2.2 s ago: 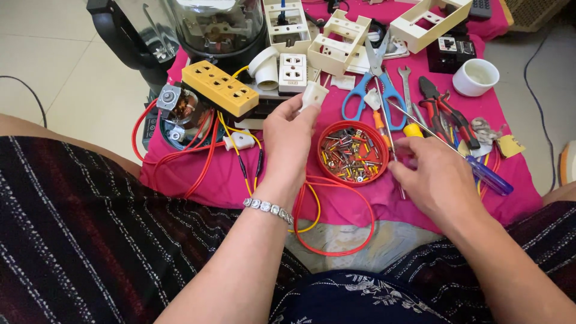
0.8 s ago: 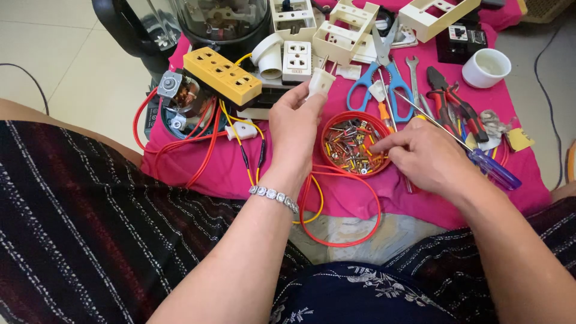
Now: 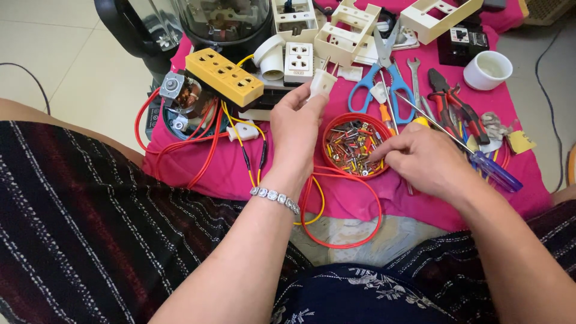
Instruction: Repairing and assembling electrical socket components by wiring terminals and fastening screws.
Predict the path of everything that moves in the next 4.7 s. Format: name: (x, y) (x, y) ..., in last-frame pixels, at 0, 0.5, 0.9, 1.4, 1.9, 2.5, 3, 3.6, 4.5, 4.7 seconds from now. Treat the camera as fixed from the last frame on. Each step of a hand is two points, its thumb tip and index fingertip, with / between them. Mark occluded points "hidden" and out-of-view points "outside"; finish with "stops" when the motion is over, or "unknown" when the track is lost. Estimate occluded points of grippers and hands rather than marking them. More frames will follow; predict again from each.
right hand: (394, 159)/(376, 161) (382, 162)/(362, 157) (379, 166)/(360, 163) (378, 160)/(353, 152) (380, 158)/(359, 145) (368, 164)/(346, 156) (360, 156)/(351, 149) (347, 155)/(349, 158) (357, 147)/(358, 142) (368, 127)/(371, 123)

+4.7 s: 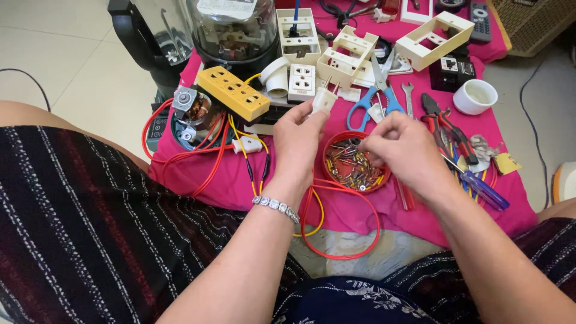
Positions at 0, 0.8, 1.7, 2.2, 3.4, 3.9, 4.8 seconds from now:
white two-pin plug: (324, 101) (348, 109) (337, 105) (317, 104) (309, 102) stops
red plug wire: (342, 257) (361, 264) (352, 255) (341, 250) (334, 245) (329, 245) (327, 243)
long red-handled screwdriver: (404, 193) (404, 193) (404, 193) (398, 165) (391, 145) stops
small metal screw: (358, 148) (351, 114) (337, 106) (317, 106) hidden hidden hidden
left hand: (327, 112)/(317, 103) (352, 123)/(339, 116) (333, 118)/(334, 111) (316, 115)/(314, 103) (310, 113)/(306, 103) (309, 113)/(306, 101) (310, 111)/(306, 97)
right hand: (368, 145)/(370, 141) (359, 119)/(356, 111) (418, 141)/(424, 140) (396, 195)/(412, 196) (414, 169)/(411, 156) (417, 166)/(415, 158) (416, 168)/(422, 162)

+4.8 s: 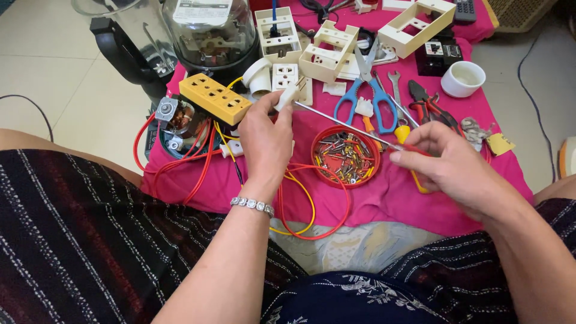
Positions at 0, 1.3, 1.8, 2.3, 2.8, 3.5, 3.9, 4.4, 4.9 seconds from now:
long red-handled screwdriver: (367, 134) (367, 135) (367, 137) (367, 142) (366, 140) (364, 136) (362, 138) (362, 141) (363, 146)
right hand: (399, 156)/(405, 149) (411, 136)/(399, 152) (409, 137)/(394, 152) (406, 140)/(394, 158) (405, 139)/(398, 163) (396, 157)/(395, 148) (394, 155)/(390, 145) (394, 156)/(384, 149) (396, 153)/(371, 164)

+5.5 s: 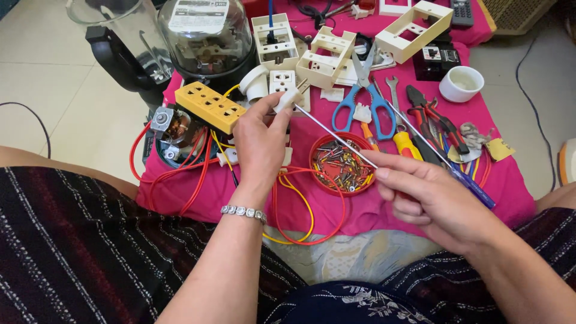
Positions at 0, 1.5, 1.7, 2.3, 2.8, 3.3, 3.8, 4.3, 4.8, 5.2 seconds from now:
white two-pin plug: (289, 99) (282, 91) (280, 89) (267, 70) (268, 76) (320, 127) (308, 128) stops
red plug wire: (311, 243) (316, 243) (317, 241) (339, 203) (324, 217) (311, 234) (314, 226) (313, 232) (306, 227) (310, 240)
long red-handled screwdriver: (358, 154) (413, 132) (411, 131) (379, 112) stops
left hand: (287, 112)/(284, 96) (283, 103)/(277, 85) (281, 104)/(279, 79) (262, 103)/(268, 71) (255, 100)/(266, 66) (294, 137)/(314, 110) (334, 120)/(336, 121) (337, 119)/(335, 113) (355, 150)/(356, 141) (363, 155)/(366, 153)
right hand: (386, 174)/(360, 156) (421, 153)/(427, 138) (409, 152)/(424, 126) (394, 140)/(389, 138) (396, 143)/(381, 134) (359, 169)/(350, 167) (351, 163)/(344, 171) (337, 175)/(333, 185) (378, 139)/(374, 138) (379, 140)/(377, 142)

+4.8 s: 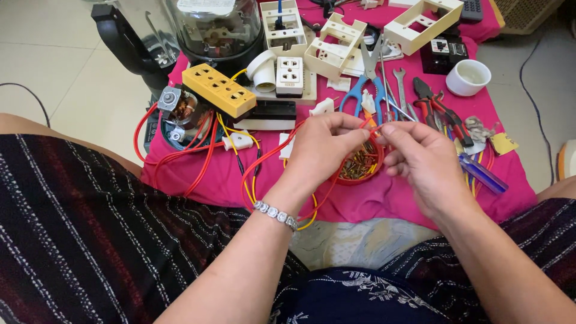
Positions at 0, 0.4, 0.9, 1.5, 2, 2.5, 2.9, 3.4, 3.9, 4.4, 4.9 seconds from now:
red plug wire: (311, 214) (315, 227) (315, 223) (248, 194) (246, 192) (246, 193) (245, 192) (243, 193) (243, 193) (241, 192) (294, 212)
left hand: (364, 138)/(364, 129) (372, 143)/(375, 141) (363, 150)/(371, 150) (367, 161)/(366, 165) (369, 161)/(364, 176) (370, 162)/(364, 178) (368, 164)/(364, 178) (369, 167)/(367, 180) (365, 165)/(364, 178) (368, 175)/(363, 188) (323, 120)/(326, 131)
right hand: (387, 128)/(383, 127) (388, 129)/(386, 131) (385, 132)/(381, 143) (375, 143)/(373, 143) (397, 126)/(379, 141) (383, 143)/(377, 147) (384, 154)/(379, 148) (385, 151)/(383, 146) (382, 153)/(374, 142) (380, 157)/(375, 160) (395, 145)/(392, 135)

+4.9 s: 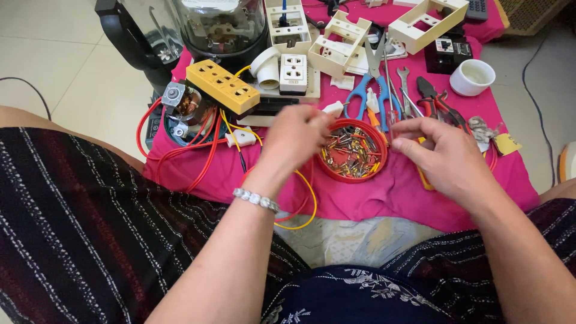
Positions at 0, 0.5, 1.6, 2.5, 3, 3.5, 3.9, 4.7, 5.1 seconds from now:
long red-handled screwdriver: (391, 102) (391, 102) (391, 102) (391, 102) (391, 102) (391, 102) (391, 102) (410, 101) (388, 152)
small brass terminal: hidden hidden hidden hidden hidden (354, 110) (325, 92) (282, 85) (293, 79)
left hand: (327, 118)/(330, 129) (303, 119)/(301, 125) (323, 119)/(315, 100) (329, 124)/(329, 114) (329, 123)/(330, 114) (356, 123)/(353, 117) (324, 100)/(329, 102) (288, 92)/(293, 85) (288, 91)/(292, 88)
right hand: (399, 144)/(396, 134) (399, 145)/(402, 153) (373, 147)/(357, 140) (364, 142)/(358, 137) (363, 147)/(359, 141) (353, 128)/(356, 122) (413, 116)/(414, 118) (412, 119)/(408, 108) (403, 177)/(385, 162)

